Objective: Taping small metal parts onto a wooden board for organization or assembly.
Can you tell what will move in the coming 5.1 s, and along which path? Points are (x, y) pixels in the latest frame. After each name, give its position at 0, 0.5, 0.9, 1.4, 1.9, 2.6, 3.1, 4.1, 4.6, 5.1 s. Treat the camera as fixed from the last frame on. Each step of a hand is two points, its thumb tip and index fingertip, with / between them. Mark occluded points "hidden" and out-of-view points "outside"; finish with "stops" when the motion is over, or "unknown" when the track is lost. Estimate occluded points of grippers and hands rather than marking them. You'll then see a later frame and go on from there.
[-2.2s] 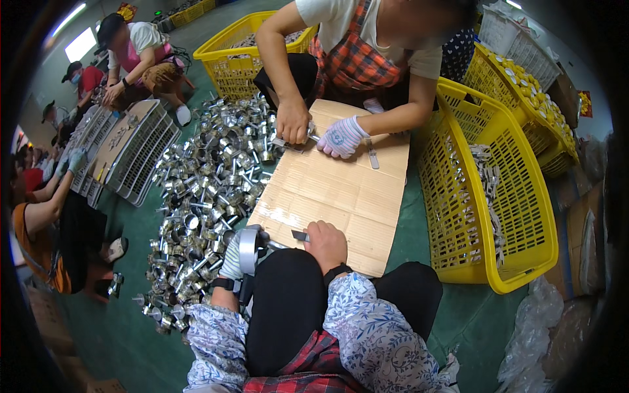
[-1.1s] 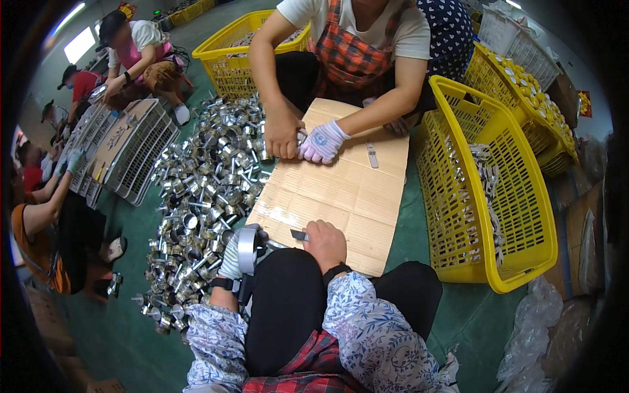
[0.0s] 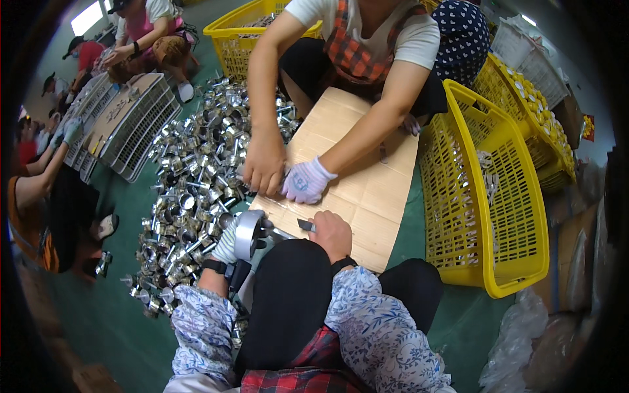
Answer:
roll of silver-grey tape: (249, 235) (238, 233) (251, 242) (252, 244) (249, 241) (256, 233) (245, 239) (245, 235) (249, 237) (203, 257)
small dark cutter blade: (306, 225) (305, 225) (306, 225) (305, 227) (308, 225) (317, 227) (307, 223) (292, 200) hidden hidden
left hand: (253, 216)/(264, 211) (242, 212)/(258, 212) (257, 226)/(262, 221) (257, 228)/(262, 220) (270, 228)/(270, 225) (280, 232)/(275, 226) (263, 233)/(262, 225) (249, 217)/(260, 215) (249, 227)/(259, 217) (204, 239)/(210, 230)
right hand: (310, 230)/(316, 221) (309, 226)/(315, 221) (311, 227)/(315, 221) (312, 229)/(317, 223) (319, 231)/(325, 222) (329, 228)/(330, 225) (311, 226)/(319, 220) (289, 205)/(297, 199) (255, 211)/(265, 209) (260, 215)/(266, 214)

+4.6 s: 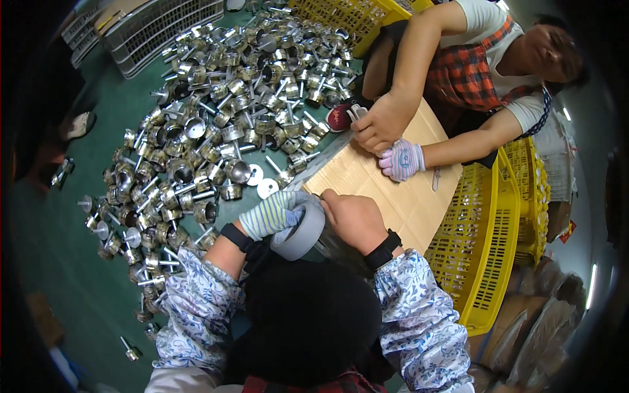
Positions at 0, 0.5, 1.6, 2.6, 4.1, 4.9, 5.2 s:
roll of silver-grey tape: (300, 228) (227, 238) (429, 343) (427, 340) (440, 170) (436, 173) (434, 175)
small dark cutter blade: hidden hidden (472, 290) (469, 285) (470, 208) (459, 203) (457, 204)
left hand: (305, 216)/(320, 207) (238, 214)/(247, 201) (429, 318)/(458, 309) (438, 324)/(452, 307) (446, 149)/(451, 150) (441, 147)/(448, 154) (442, 157)/(448, 156)
right hand: (326, 202)/(335, 203) (326, 207)/(333, 208) (467, 305)/(463, 291) (464, 290)/(476, 280) (461, 204)/(451, 207) (451, 200)/(445, 206) (449, 202)/(442, 204)

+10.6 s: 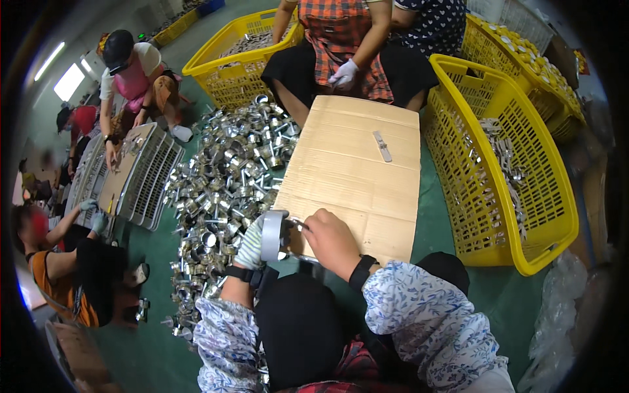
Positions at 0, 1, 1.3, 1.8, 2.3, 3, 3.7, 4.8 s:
roll of silver-grey tape: (274, 235) (277, 262) (272, 260) (270, 260) (270, 262) (263, 259) stops
small dark cutter blade: (300, 225) (307, 246) (309, 252) (305, 257) stops
left hand: (287, 229)/(287, 211) (279, 244)/(281, 239) (285, 252)/(287, 239) (285, 254)/(286, 240) (294, 251)/(286, 244) (281, 250)/(282, 241) stops
right hand: (306, 228)/(311, 228) (321, 249)/(317, 235) (323, 248)/(321, 236) stops

